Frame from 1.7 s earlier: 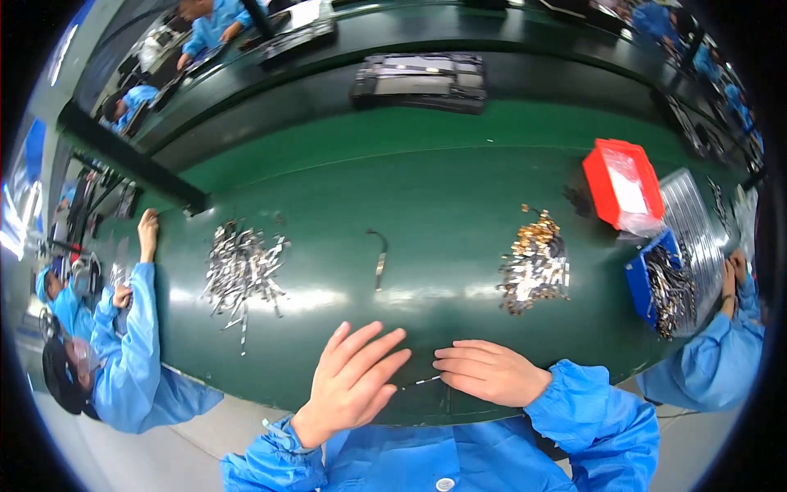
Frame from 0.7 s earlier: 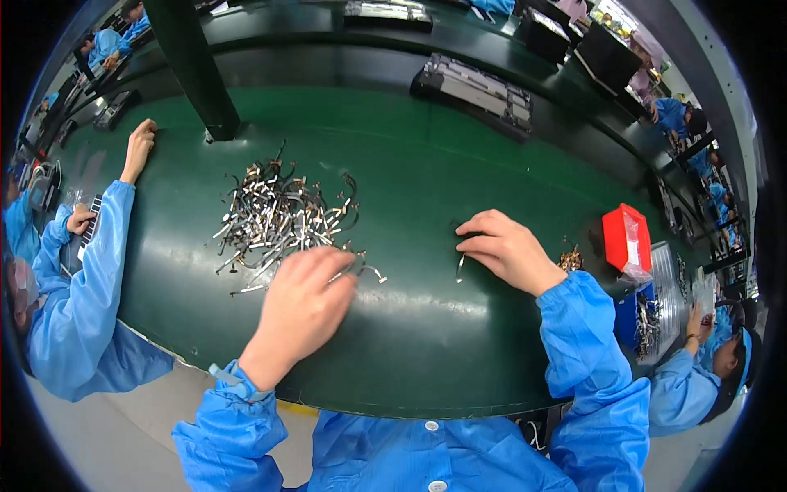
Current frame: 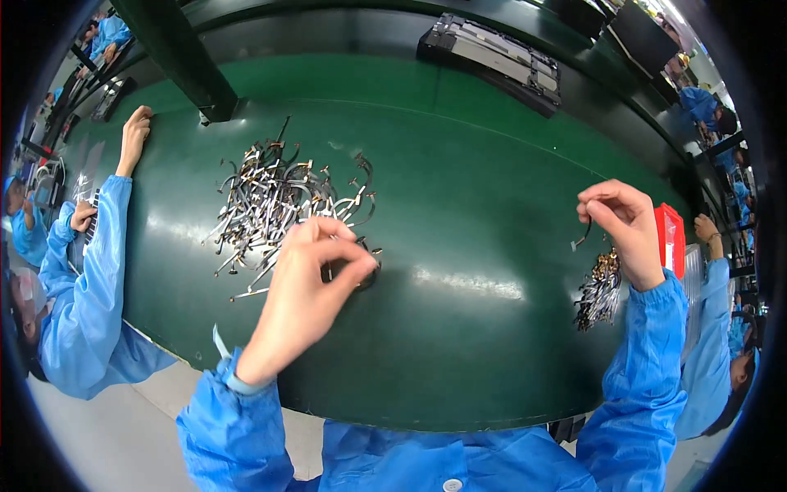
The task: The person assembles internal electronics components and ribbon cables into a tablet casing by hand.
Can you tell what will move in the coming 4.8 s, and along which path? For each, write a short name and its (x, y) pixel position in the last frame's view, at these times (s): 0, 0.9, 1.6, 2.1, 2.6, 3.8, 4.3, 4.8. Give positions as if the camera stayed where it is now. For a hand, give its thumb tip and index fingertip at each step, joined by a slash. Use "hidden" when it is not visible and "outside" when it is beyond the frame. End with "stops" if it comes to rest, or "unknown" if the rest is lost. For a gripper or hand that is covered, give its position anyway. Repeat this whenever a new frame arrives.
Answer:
open black tablet casing: (492, 61) (492, 61) (471, 88) (470, 275) (480, 285) (483, 305) stops
curved black ribbon cable: (587, 224) hidden hidden hidden (530, 318) (445, 330) (458, 319) (456, 318)
left hand: (364, 266)/(360, 259) (383, 211)/(382, 175) (434, 65)/(432, 80) (477, 398)/(478, 389) (447, 383)/(409, 320) (416, 360)/(427, 343) (453, 386)/(454, 379) (460, 367)/(451, 362)
right hand: (588, 206)/(580, 197) (630, 104)/(616, 94) (537, 65)/(528, 64) (519, 179)/(509, 176) (542, 305)/(539, 297) (457, 323)/(456, 309) (472, 321)/(467, 306) (464, 316)/(464, 300)

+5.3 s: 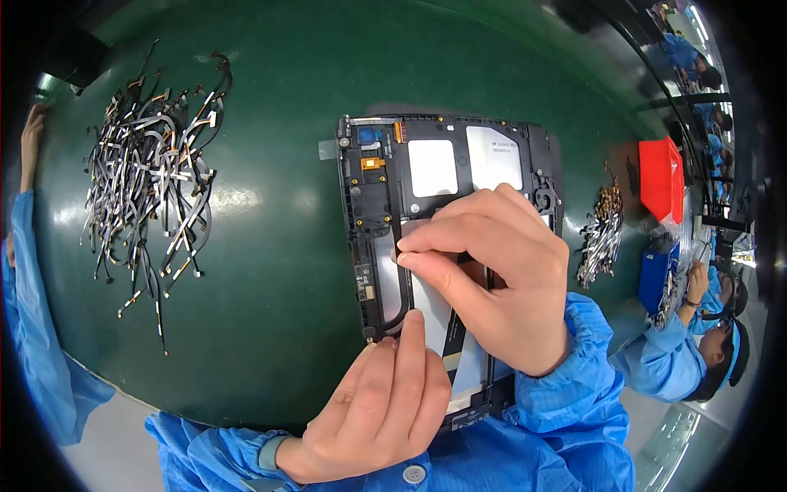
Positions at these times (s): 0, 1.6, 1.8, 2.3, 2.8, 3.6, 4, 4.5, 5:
open black tablet casing: (449, 264) (449, 264) (449, 264) (449, 264) (449, 264) (449, 264) (495, 267) outside hidden
curved black ribbon cable: (408, 295) (418, 283) (410, 285) (411, 284) (414, 287) (412, 293) (429, 242) hidden hidden
left hand: (418, 367)/(411, 349) (430, 368)/(418, 353) (429, 372)/(417, 357) (431, 368)/(414, 356) (426, 341)/(420, 338) (375, 427)/(360, 391) (424, 399)/(384, 318) (225, 259)/(134, 164) (139, 201)/(106, 152)
right hand: (421, 256)/(419, 242) (428, 244)/(432, 232) (423, 229)/(425, 219) (419, 233)/(423, 219) (457, 327)/(437, 282) (569, 336)/(588, 289) (578, 331)/(609, 254) outside (285, 73)/(274, 24)

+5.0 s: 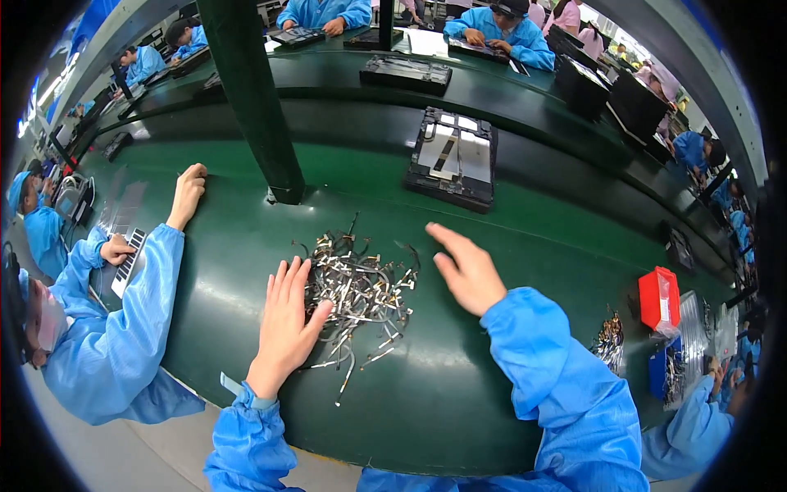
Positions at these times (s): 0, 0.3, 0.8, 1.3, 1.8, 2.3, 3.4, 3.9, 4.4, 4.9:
curved black ribbon cable: hidden hidden hidden hidden hidden (383, 252) (533, 311) (594, 389) (622, 416) (535, 343)
left hand: (328, 306)/(303, 261) (367, 346)/(343, 283) (406, 354)/(388, 297) (455, 373)/(466, 325) (464, 374)/(468, 333) (363, 257)/(360, 237) (515, 367)/(527, 355) (566, 434)/(586, 408) (592, 432)/(618, 411) (525, 359)/(536, 354)
right hand: (436, 261)/(432, 228) (407, 284)/(396, 247) (436, 245)/(422, 231) (405, 237)/(393, 224) (376, 246)/(370, 239) (396, 247)/(380, 230) (554, 336)/(573, 300) (609, 418)/(623, 406) (633, 415)/(647, 406) (657, 301)/(657, 303)

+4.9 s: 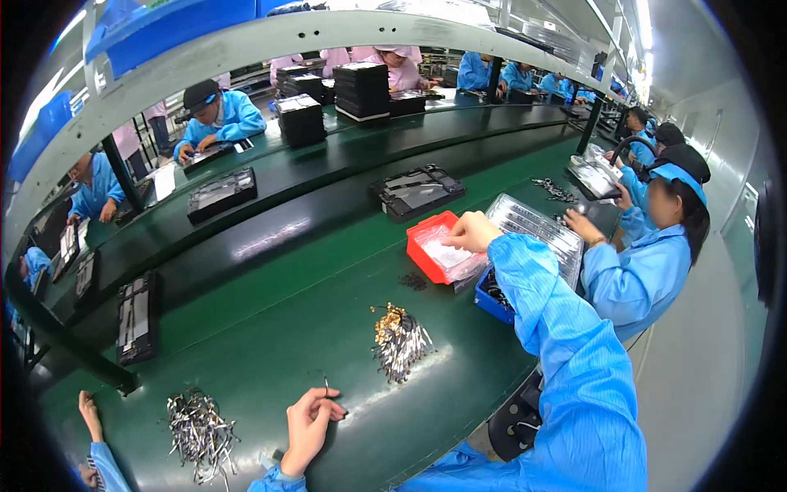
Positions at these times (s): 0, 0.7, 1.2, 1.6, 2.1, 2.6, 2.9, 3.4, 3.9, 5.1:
open black tablet casing: (417, 192) (427, 200) (382, 184) (335, 368) (336, 417) stops
curved black ribbon cable: (326, 386) (344, 409) (331, 411) (331, 488) (339, 474) (310, 437) (310, 438) (307, 443) (305, 447) (308, 435)
left hand: (326, 403)/(335, 393) (341, 415)/(347, 410) (329, 432)/(336, 424) outside outside/(338, 491) (306, 487)/(291, 474) (305, 474)/(294, 457) (295, 469)/(291, 457) (288, 467)/(289, 458) (331, 467)/(314, 462)
right hand: (449, 247)/(453, 246) (447, 191)/(463, 174) (403, 147)/(404, 151) (300, 302)/(299, 307) (347, 443)/(320, 447) (299, 432)/(292, 427) (302, 432)/(294, 427) (300, 434)/(289, 428) (300, 438)/(287, 431) (296, 421)/(282, 412)

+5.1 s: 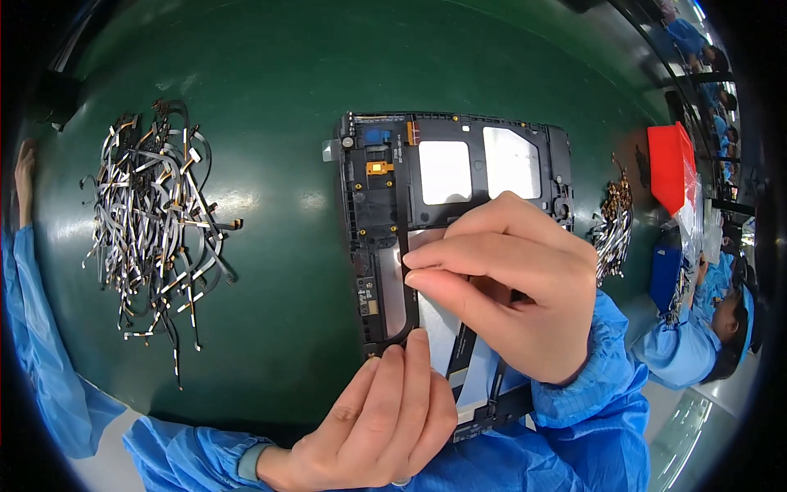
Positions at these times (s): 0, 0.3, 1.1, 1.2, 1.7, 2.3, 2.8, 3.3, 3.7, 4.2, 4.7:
open black tablet casing: (455, 271) (455, 271) (455, 271) (455, 271) (455, 271) (455, 271) (455, 271) (469, 292) (407, 6) hidden hidden
curved black ribbon cable: (414, 305) (413, 302) (412, 296) (412, 297) (405, 298) (412, 305) (413, 294) (413, 259) hidden hidden hidden
left hand: (439, 398)/(406, 373) (455, 409)/(404, 368) (459, 412)/(407, 367) (447, 405)/(413, 361) (452, 413)/(404, 368) (447, 399)/(413, 363) (386, 425)/(370, 391) (377, 385)/(370, 357) (195, 256)/(192, 233) (100, 188)/(91, 166) (121, 178)/(111, 156)
right hand: (426, 281)/(417, 252) (427, 278)/(419, 252) (419, 262)/(421, 241) (420, 260)/(424, 242) (419, 256)/(425, 240) (463, 318)/(432, 271) (535, 374)/(532, 355) (477, 402)/(483, 376) (465, 172)/(454, 58) (307, 23)/(287, 4) (201, 106)/(196, 98)

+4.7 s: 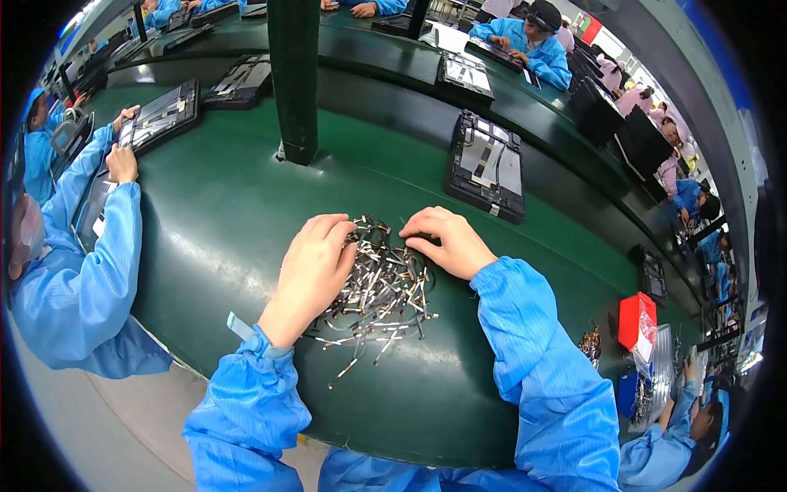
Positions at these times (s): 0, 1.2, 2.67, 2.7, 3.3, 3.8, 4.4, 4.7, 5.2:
open black tablet casing: (651, 274) (651, 274) (651, 274) (651, 274) (651, 274) (651, 274) (617, 255) (646, 233) (511, 381)
curved black ribbon cable: hidden (415, 232) (556, 400) (557, 403) (549, 307) (516, 317) (499, 347) (504, 359) (450, 405)
left hand: (351, 247)/(350, 229) (370, 256)/(374, 220) (528, 436)/(550, 411) (529, 435)/(551, 412) (541, 334)/(546, 313) (507, 339)/(511, 330) (496, 372)/(497, 368) (501, 380)/(505, 372) (444, 435)/(451, 423)
right hand: (410, 242)/(404, 234) (432, 205)/(425, 199) (556, 427)/(572, 418) (558, 426)/(573, 420) (642, 314)/(643, 314) (657, 290)/(656, 296) (632, 272)/(634, 280) (665, 220)/(655, 225) (534, 317)/(516, 308)

